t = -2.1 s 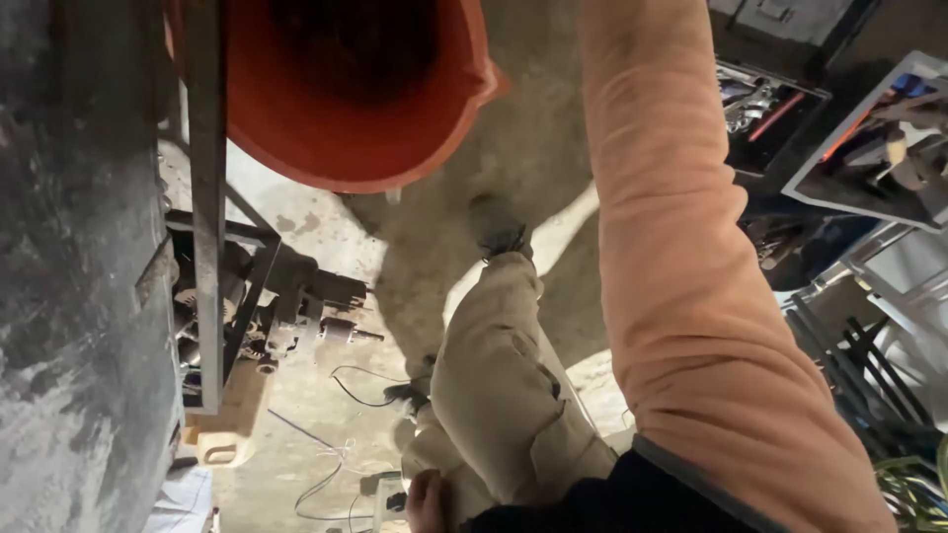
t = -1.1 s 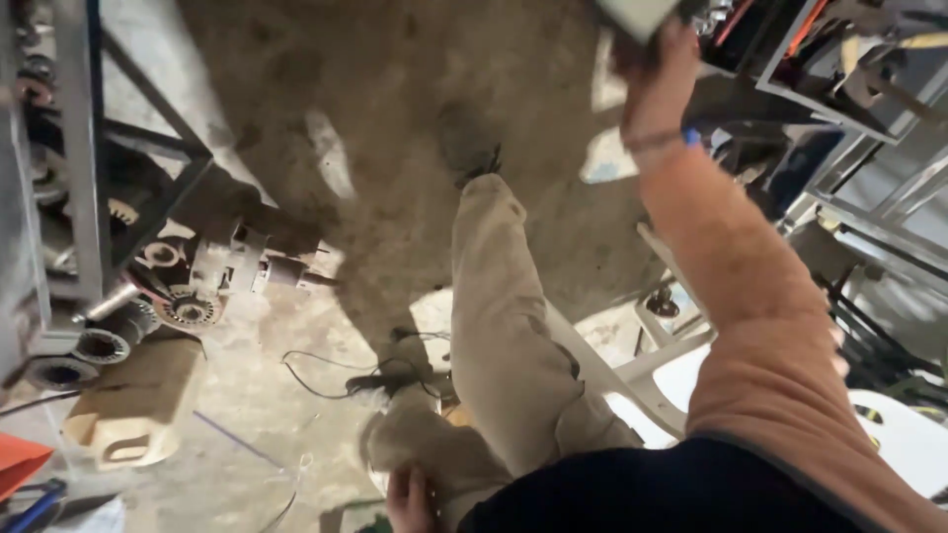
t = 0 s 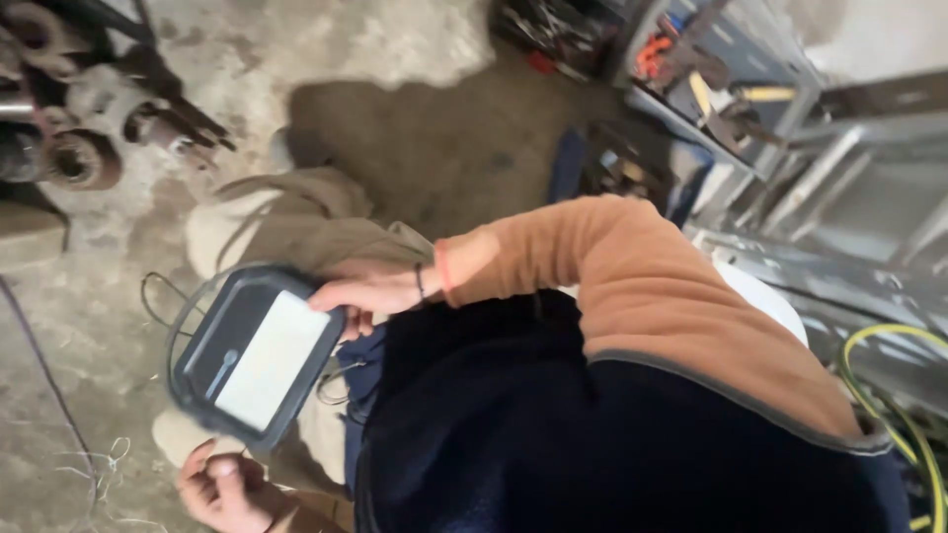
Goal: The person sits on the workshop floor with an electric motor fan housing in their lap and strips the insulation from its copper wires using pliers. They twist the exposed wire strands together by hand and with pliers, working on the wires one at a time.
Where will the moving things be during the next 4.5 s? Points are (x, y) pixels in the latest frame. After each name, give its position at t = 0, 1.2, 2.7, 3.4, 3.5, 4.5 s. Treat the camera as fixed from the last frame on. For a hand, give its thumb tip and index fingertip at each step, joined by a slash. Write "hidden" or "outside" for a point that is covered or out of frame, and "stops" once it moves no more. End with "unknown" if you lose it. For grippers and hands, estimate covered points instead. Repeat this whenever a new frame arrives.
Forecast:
black LED floodlight with wire leads: (255, 355) (269, 369) (335, 308) (341, 295) (334, 296) (330, 289)
left hand: (225, 458)/(213, 452) (229, 457)/(225, 436) (292, 359)/(290, 336) (311, 307)/(310, 298) (311, 310)/(313, 305) (310, 300)/(306, 294)
right hand: (316, 294)/(320, 313) (285, 291)/(332, 350) (288, 315)/(266, 297) (271, 279)/(276, 275) (274, 276)/(277, 272) (263, 172)/(281, 174)

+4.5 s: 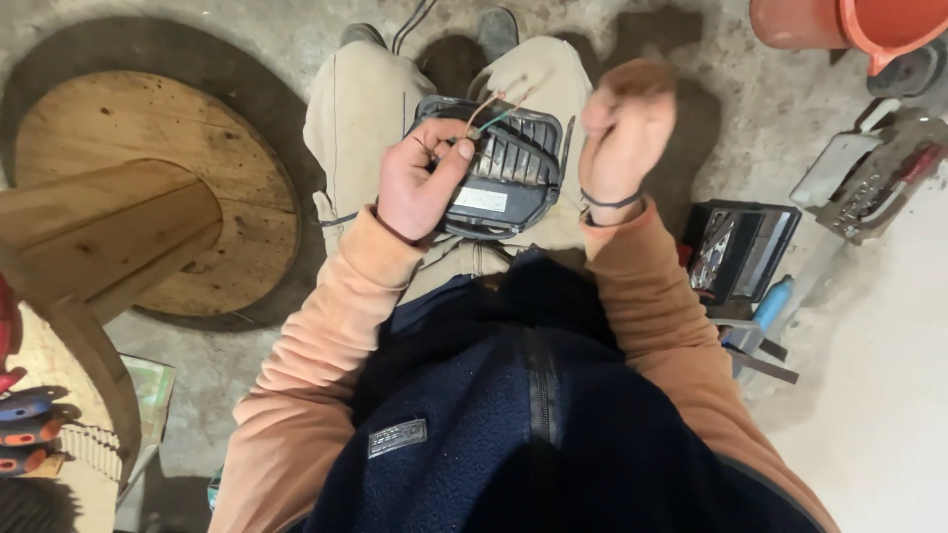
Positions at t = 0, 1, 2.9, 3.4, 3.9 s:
black LED floodlight with wire leads: (489, 170) (482, 171) (490, 180) (464, 171) (437, 162)
left hand: (469, 151)/(472, 144) (468, 147)/(474, 156) (482, 136)/(467, 149) unknown
right hand: (630, 95)/(617, 106) (517, 99)/(522, 102) unknown

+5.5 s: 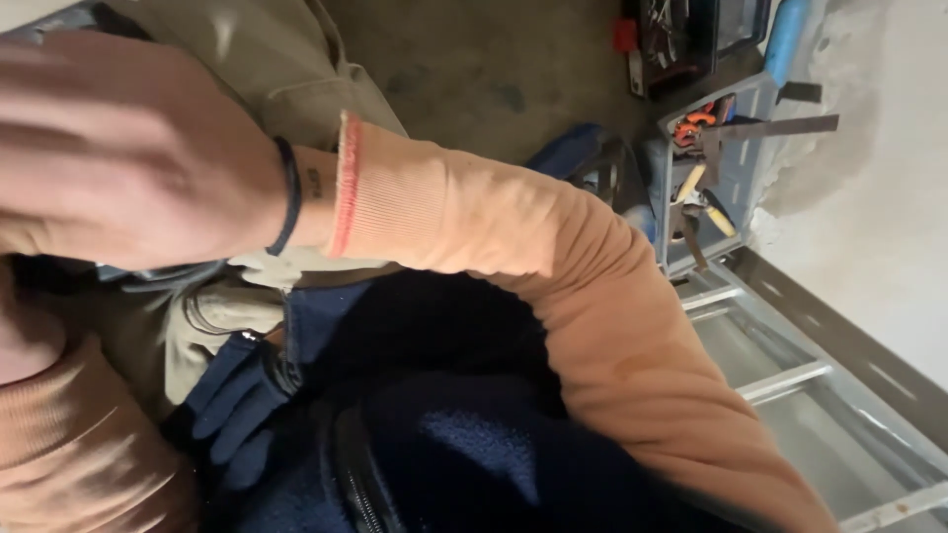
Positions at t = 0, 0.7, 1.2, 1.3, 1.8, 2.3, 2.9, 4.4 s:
black LED floodlight with wire leads: (126, 266) (143, 260) (155, 256) (85, 254) (99, 190) (110, 199) (105, 200) (104, 157)

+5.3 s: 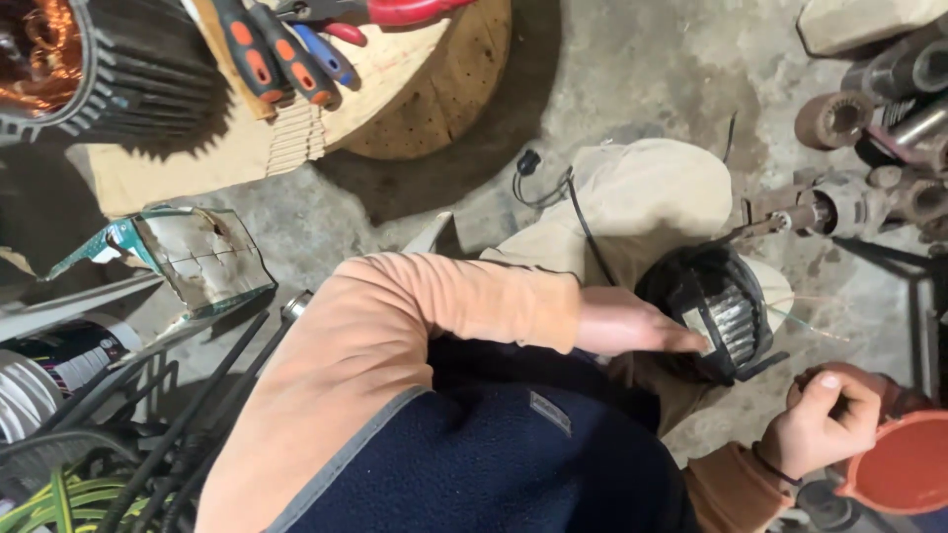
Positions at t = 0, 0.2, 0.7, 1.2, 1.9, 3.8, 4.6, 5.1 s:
red-handled pliers: (378, 9) (378, 9) (378, 9) (378, 9) (378, 9) hidden (566, 262) (844, 444)
thin black power cord with plug: (590, 240) (587, 232) (563, 211) (587, 225) (669, 324) (630, 308) (707, 215) (707, 215)
left hand: (668, 350)/(705, 351) (632, 319)/(662, 316) (597, 273)/(631, 254) (672, 307)/(701, 294) (654, 308)/(676, 304) unknown
right hand: (831, 377)/(821, 387) (852, 375)/(848, 380) (849, 368)/(844, 370) (759, 332)/(764, 332) (811, 487)/(781, 471) (814, 329)/(790, 332) (703, 287)/(746, 257) (821, 437)/(878, 400)

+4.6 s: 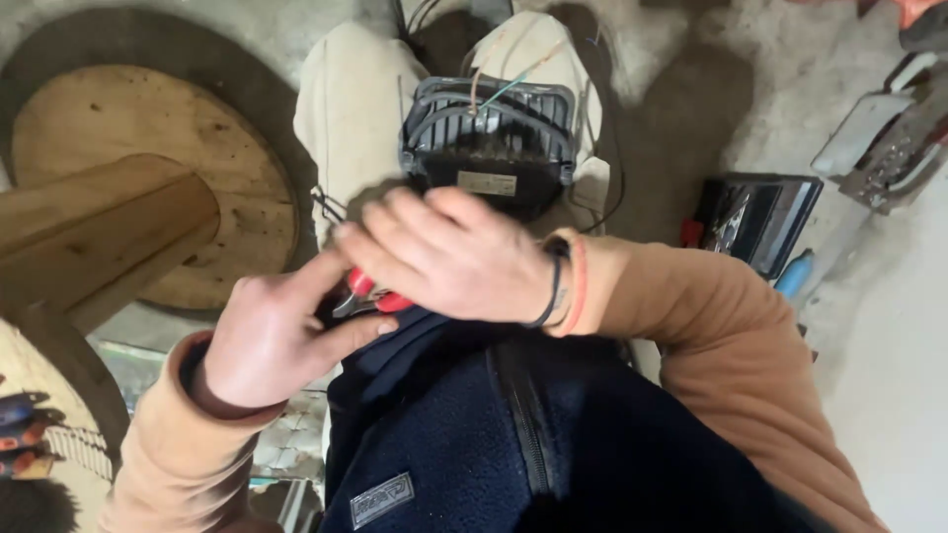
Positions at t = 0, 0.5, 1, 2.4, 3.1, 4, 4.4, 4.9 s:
black LED floodlight with wire leads: (487, 145) (487, 145) (502, 158) (495, 132) stops
red-handled pliers: (370, 292) (713, 135) (614, 147) (561, 159) (559, 163) (551, 168) (552, 175) (558, 191)
left hand: (376, 329)/(352, 274) (430, 162)/(425, 107) (514, 117)/(511, 113) (512, 143)/(506, 126) (515, 158)/(508, 138) (515, 159)/(505, 141) (515, 159)/(508, 142) (533, 160)/(525, 140)
right hand: (371, 273)/(341, 234) (655, 186)/(665, 89) (618, 149)/(632, 108) (552, 146)/(577, 78) (555, 139)/(579, 76) (556, 127)/(577, 78) (538, 136)/(567, 91) (547, 189)/(546, 146)

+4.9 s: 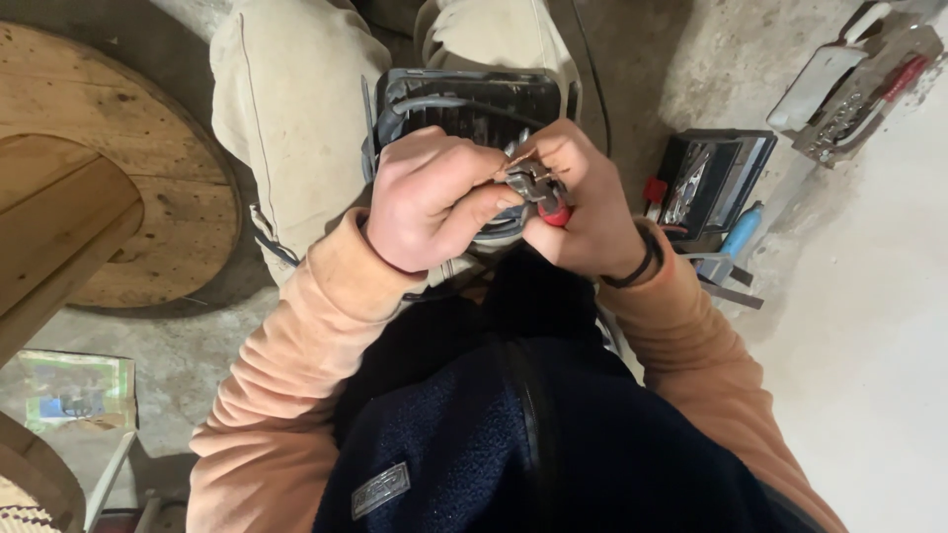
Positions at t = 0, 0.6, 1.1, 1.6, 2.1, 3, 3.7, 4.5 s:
black LED floodlight with wire leads: (467, 145) (441, 170) (423, 180) (405, 184) (409, 182) (418, 175) (415, 187) (400, 194)
red-handled pliers: (539, 190) (879, 165) (674, 156) (489, 172) (486, 180) (491, 189) (880, 112) (484, 160)
left hand: (514, 191)/(503, 170) (415, 172)/(419, 168) (416, 172)/(428, 157) (425, 185)/(429, 170) (428, 185)/(424, 165) (451, 207)/(452, 195) (406, 196)/(416, 192) (402, 186)/(419, 173)
right hand: (529, 206)/(526, 162) (942, 173)/(874, 171) (625, 184)/(648, 116) (484, 156)/(465, 105) (492, 159)/(458, 115) (485, 183)/(487, 160) (904, 109)/(925, 109) (489, 147)/(464, 120)

